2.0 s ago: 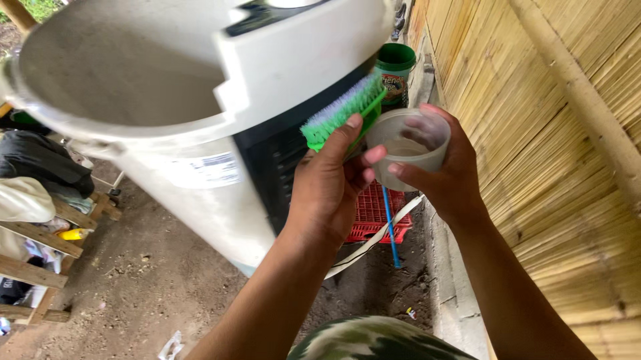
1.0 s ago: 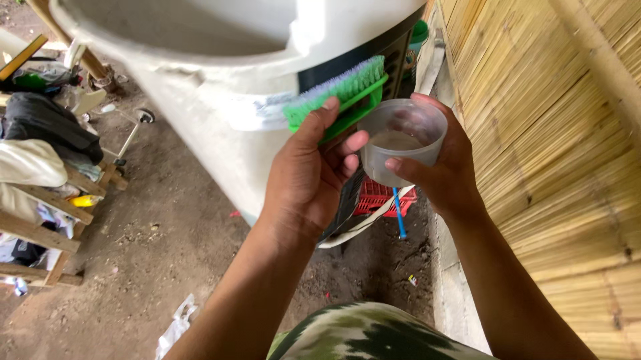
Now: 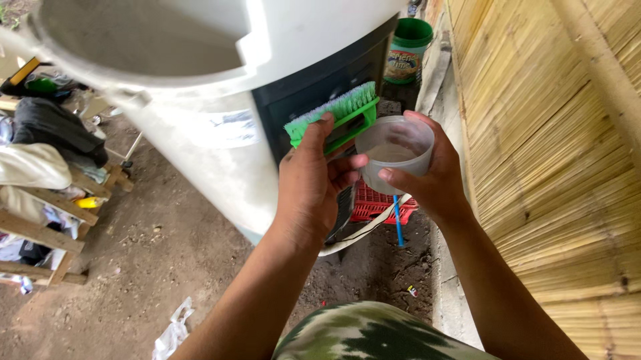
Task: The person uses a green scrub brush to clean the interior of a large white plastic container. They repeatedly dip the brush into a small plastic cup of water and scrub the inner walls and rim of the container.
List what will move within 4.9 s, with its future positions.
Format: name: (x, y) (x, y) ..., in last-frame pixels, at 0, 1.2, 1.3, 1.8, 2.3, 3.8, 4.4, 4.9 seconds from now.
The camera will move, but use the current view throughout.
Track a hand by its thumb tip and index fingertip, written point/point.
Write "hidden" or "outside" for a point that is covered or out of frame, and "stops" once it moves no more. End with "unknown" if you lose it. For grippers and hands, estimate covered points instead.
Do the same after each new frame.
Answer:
green scrub brush: (333, 117) (273, 130) (261, 133) (258, 142) (332, 124) (257, 150) (247, 210) (263, 210)
small translucent plastic cup: (395, 153) (339, 175) (327, 178) (345, 170) (397, 158) (338, 188) (274, 207) (305, 216)
left hand: (324, 118)/(341, 127) (255, 132)/(272, 130) (241, 134)/(261, 134) (240, 144)/(263, 144) (321, 124)/(337, 127) (256, 176)/(260, 148) (210, 223)/(248, 189) (251, 242)/(253, 221)
right hand: (385, 174)/(409, 114) (324, 201)/(351, 133) (313, 206)/(340, 138) (334, 193)/(363, 128) (388, 182)/(411, 119) (325, 219)/(356, 143) (254, 249)/(282, 164) (276, 259)/(310, 175)

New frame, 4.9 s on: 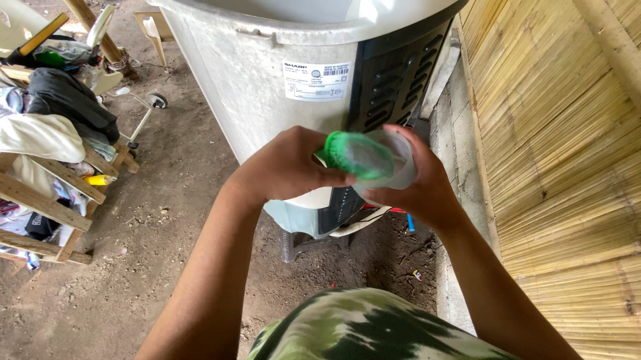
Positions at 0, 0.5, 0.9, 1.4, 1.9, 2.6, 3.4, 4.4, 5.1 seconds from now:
green scrub brush: (357, 156) (381, 127) (413, 111) (418, 101) (370, 121) (387, 117) (430, 105) (364, 130) (411, 119)
small translucent plastic cup: (388, 163) (431, 155) (455, 143) (467, 129) (429, 139) (447, 140) (483, 127) (422, 144) (462, 133)
left hand: (350, 184)/(343, 168) (368, 129)/(372, 145) (407, 111)/(405, 129) (411, 101)/(409, 120) (358, 123)/(357, 132) (375, 117)/(374, 132) (424, 104)/(427, 113) (348, 130)/(358, 132) (402, 119)/(406, 131)
right hand: (367, 200)/(385, 130) (422, 176)/(443, 125) (449, 163)/(467, 115) (462, 146)/(478, 100) (426, 158)/(438, 107) (439, 159)/(461, 109) (481, 145)/(493, 99) (414, 165)/(438, 113) (457, 152)/(473, 107)

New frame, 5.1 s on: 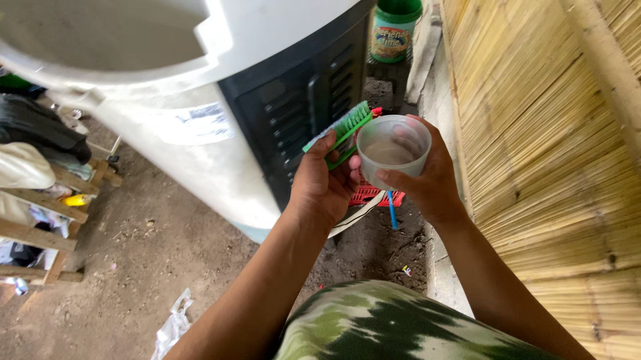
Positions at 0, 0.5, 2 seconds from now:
green scrub brush: (339, 133) (349, 140) (301, 170)
small translucent plastic cup: (393, 151) (401, 149) (338, 192)
left hand: (327, 133)/(333, 146) (343, 140)/(351, 147) (296, 174)/(304, 177)
right hand: (383, 175)/(409, 120) (393, 173)/(416, 120) (323, 221)/(349, 161)

